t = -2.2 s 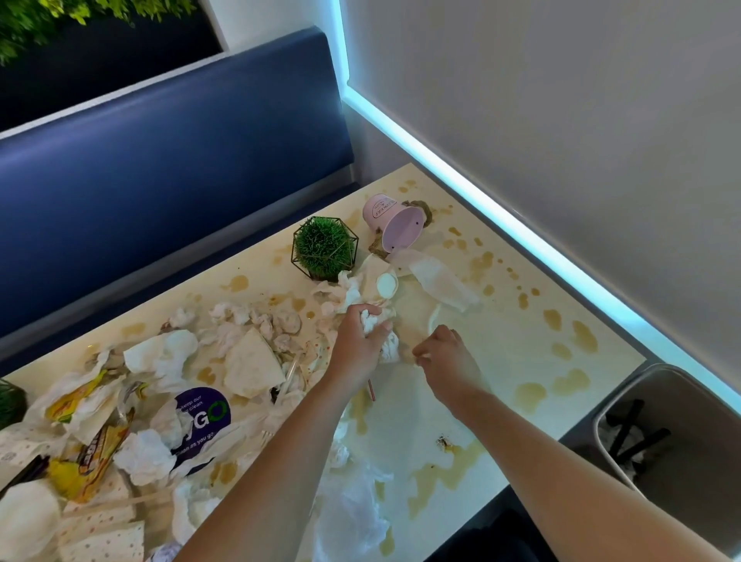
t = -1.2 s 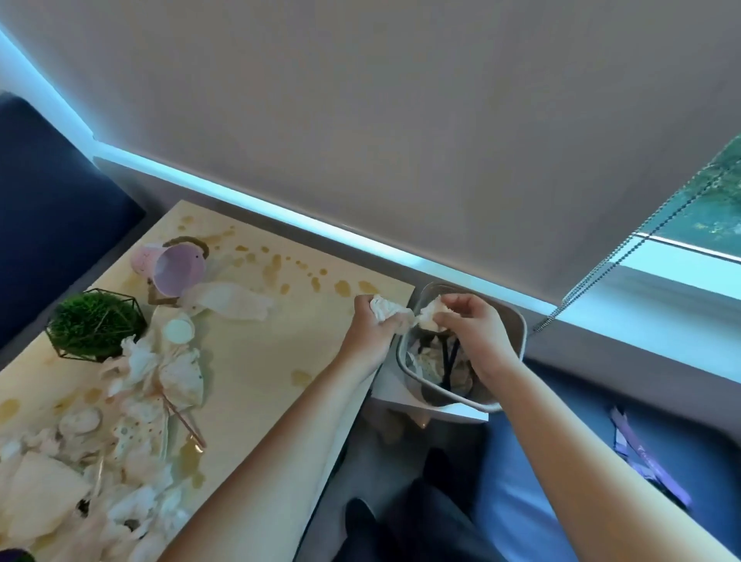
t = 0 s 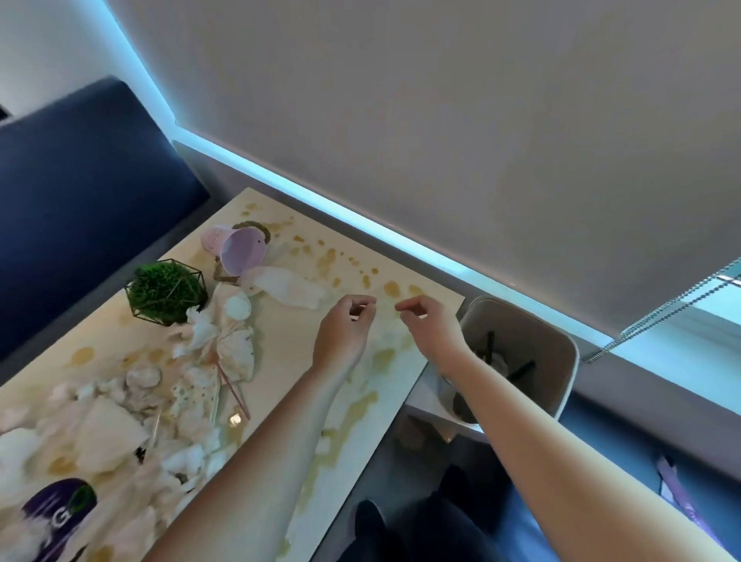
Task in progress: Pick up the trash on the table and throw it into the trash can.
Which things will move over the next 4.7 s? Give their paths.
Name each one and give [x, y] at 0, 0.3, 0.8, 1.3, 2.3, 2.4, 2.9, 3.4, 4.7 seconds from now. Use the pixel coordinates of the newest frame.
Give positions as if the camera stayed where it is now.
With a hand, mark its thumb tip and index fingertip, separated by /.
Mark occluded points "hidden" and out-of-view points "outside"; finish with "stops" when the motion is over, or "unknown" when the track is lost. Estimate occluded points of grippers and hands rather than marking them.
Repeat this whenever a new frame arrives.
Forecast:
crumpled white tissue wad: [193, 333] [193, 333] [193, 333] [189, 328] [193, 320] [190, 318] [172, 322] [201, 323] [273, 318]
stained crumpled napkin: [236, 351] [236, 351] [233, 353] [237, 348] [229, 319] [222, 319] [211, 337] [226, 343] hidden
long flat white napkin: [285, 286] [285, 286] [285, 286] [285, 286] [285, 286] [285, 286] [285, 286] [285, 286] [306, 304]
left hand: [369, 302]/[375, 299] [281, 316]/[287, 307] [197, 359]/[188, 347] [208, 343]/[196, 324] [177, 330]/[185, 316] [177, 331]/[180, 301] [190, 310]/[207, 320] [197, 306]/[219, 317] [264, 300]/[279, 290]
right hand: [408, 308]/[395, 304] [324, 329]/[311, 327] [238, 357]/[237, 338] [227, 361]/[219, 327] [221, 313]/[226, 312] [213, 314]/[217, 313] [187, 350]/[183, 324] [213, 334]/[218, 329] [324, 286]/[305, 282]

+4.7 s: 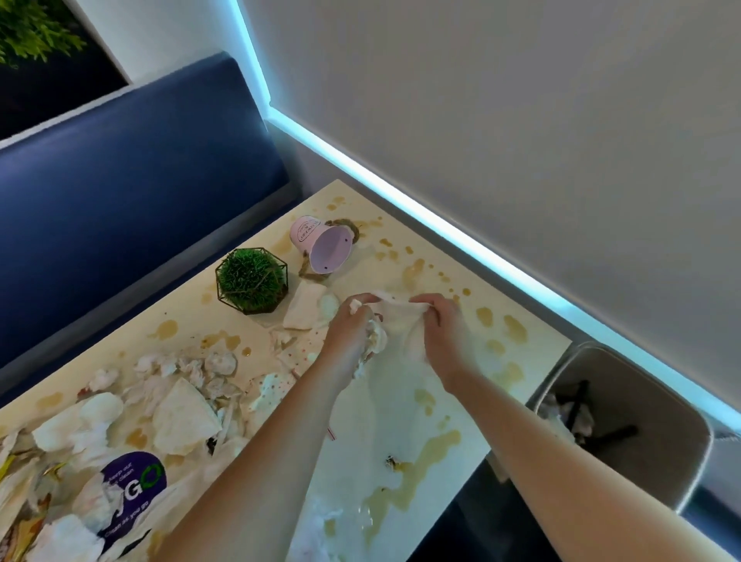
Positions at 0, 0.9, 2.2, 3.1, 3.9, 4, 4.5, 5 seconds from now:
crumpled white tissue wad: [370, 331] [604, 418] hidden hidden hidden hidden hidden hidden
long flat white napkin: [403, 320] [619, 428] [602, 409] stops
thin pink straw: [330, 432] [330, 432] [330, 432] [314, 400] [331, 321] [335, 309] [351, 314] [368, 318]
crushed white paper cup: [310, 305] [310, 305] [310, 305] [310, 305] [310, 305] [310, 305] [317, 309] [356, 323]
crushed polka-dot paper cup: [304, 349] [304, 349] [304, 349] [304, 349] [316, 354] [316, 353] [320, 356] [335, 365]
left hand: [368, 312]/[384, 304] [611, 393]/[604, 373] [413, 356]/[420, 347] [284, 396]/[264, 358] [287, 356]/[282, 342] [276, 351]/[272, 338] [307, 345]/[274, 345] [311, 339]/[304, 328]
right hand: [432, 308]/[412, 299] [682, 424]/[670, 415] [468, 373]/[457, 373] [314, 404]/[323, 400] [339, 335]/[337, 334] [344, 323]/[338, 320] [319, 306]/[336, 297] [365, 329]/[384, 319]

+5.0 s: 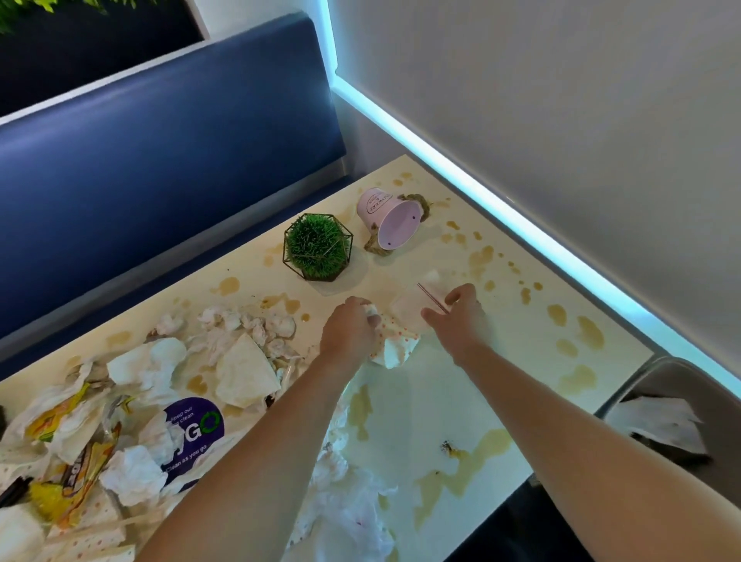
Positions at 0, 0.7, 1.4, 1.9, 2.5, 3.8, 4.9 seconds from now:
thin pink straw: [433, 298] outside outside hidden hidden hidden hidden
crushed white paper cup: [419, 301] [682, 383] [728, 521] [728, 521] hidden hidden hidden
crushed polka-dot paper cup: [393, 342] [601, 334] [739, 478] [718, 498] stops
thin translucent white tissue: [353, 518] hidden hidden hidden hidden [330, 513] [235, 482]
left hand: [372, 312]/[364, 301] [566, 340]/[562, 325] [730, 440]/[721, 436] [740, 413]/[692, 381] [602, 368]/[597, 354] [296, 485]/[308, 474] [236, 441]/[222, 446]
right hand: [430, 309]/[450, 301] [718, 400]/[726, 392] outside outside [643, 404]/[633, 374] [364, 522]/[360, 488] [332, 468]/[315, 428]

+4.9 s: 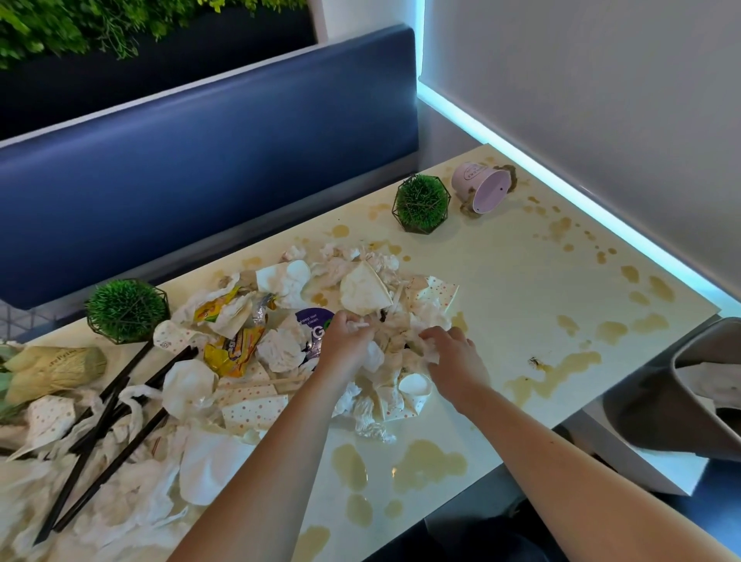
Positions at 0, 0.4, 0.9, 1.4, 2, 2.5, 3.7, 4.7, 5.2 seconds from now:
thin translucent white tissue: [373, 351] [379, 354] [397, 344] [482, 342] [652, 344] [739, 360] [692, 378] stops
crumpled white napkin: [415, 342] [412, 330] [414, 299] [542, 303] outside outside outside hidden hidden
crushed polka-dot cup with paper scraps: [403, 394] [403, 394] [403, 394] [403, 394] hidden hidden hidden [410, 388] [413, 358]
left hand: [373, 323]/[362, 326] [395, 314]/[391, 312] [416, 296]/[401, 304] [536, 302]/[522, 318] [701, 293]/[676, 314] outside [525, 310]/[532, 306] [397, 397]/[403, 359] [391, 344]/[382, 321]
right hand: [438, 362]/[424, 332] [440, 339]/[433, 330] [421, 326]/[415, 317] [510, 326]/[516, 289] outside outside [571, 329]/[554, 327] [405, 407]/[425, 370] [424, 372]/[428, 334]

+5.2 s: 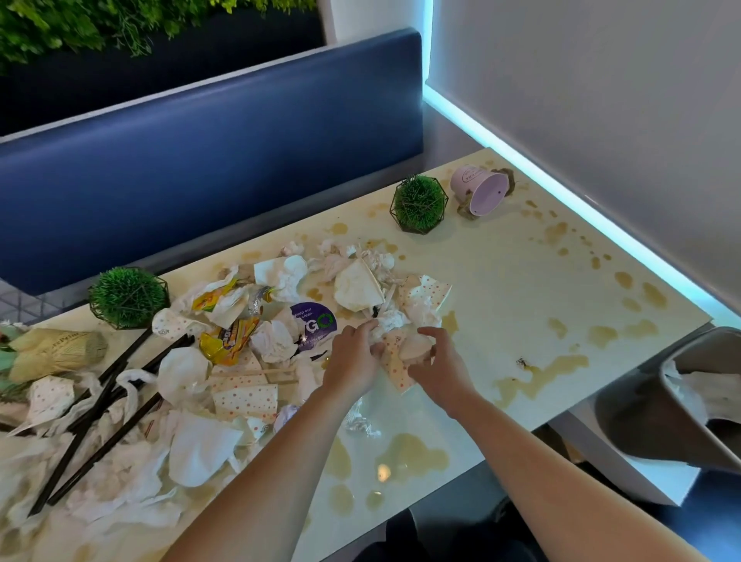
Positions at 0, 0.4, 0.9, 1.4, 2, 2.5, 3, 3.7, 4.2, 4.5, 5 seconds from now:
crushed polka-dot cup with paper scraps: [404, 353] [394, 326] [356, 293] [349, 296] [349, 298] [449, 282] [626, 304] [687, 398] [714, 408] stops
soft crumpled white tissue: [421, 312] [419, 310] [417, 309] [391, 312] [394, 314] [489, 298] [712, 318] outside [736, 422] [736, 422] hidden
left hand: [381, 338]/[374, 316] [388, 327]/[367, 313] [336, 294]/[328, 299] [334, 288]/[320, 290] [331, 292]/[322, 293] [454, 250]/[445, 266] [668, 272]/[649, 278] outside [658, 295]/[645, 302] [539, 289]/[535, 292] [388, 322]/[392, 319]
right hand: [412, 366]/[418, 330] [421, 334]/[402, 300] [426, 320]/[422, 295] [412, 307]/[409, 318] [394, 319]/[400, 323] [509, 286]/[498, 297] outside outside [705, 336]/[681, 327] [579, 321]/[561, 316] [439, 340]/[432, 350]

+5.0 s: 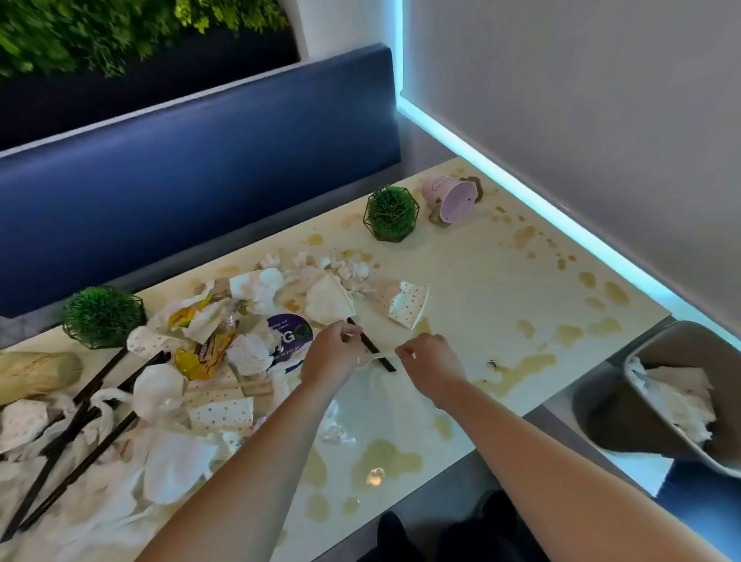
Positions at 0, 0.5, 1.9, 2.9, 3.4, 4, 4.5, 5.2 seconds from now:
flattened polka-dot paper cup: [408, 304] [408, 304] [405, 289] [591, 352] [720, 382] [709, 417] hidden hidden
flattened white paper cup: [329, 299] [329, 299] [334, 299] [547, 331] [655, 355] [667, 383] stops
translucent plastic fork: [380, 357] [374, 361] [416, 250] [661, 335] outside outside [668, 393] hidden
left hand: [357, 332]/[361, 329] [319, 322]/[325, 320] [329, 290]/[315, 276] [556, 319]/[549, 307] [678, 336]/[671, 323] [687, 352]/[665, 335] [648, 315]/[637, 320] [437, 289]/[437, 286]
right hand: [407, 347]/[402, 357] [393, 355]/[388, 348] [412, 271]/[416, 272] [625, 348]/[631, 359] outside outside/[732, 410] [692, 377]/[689, 371] [483, 307]/[474, 298]

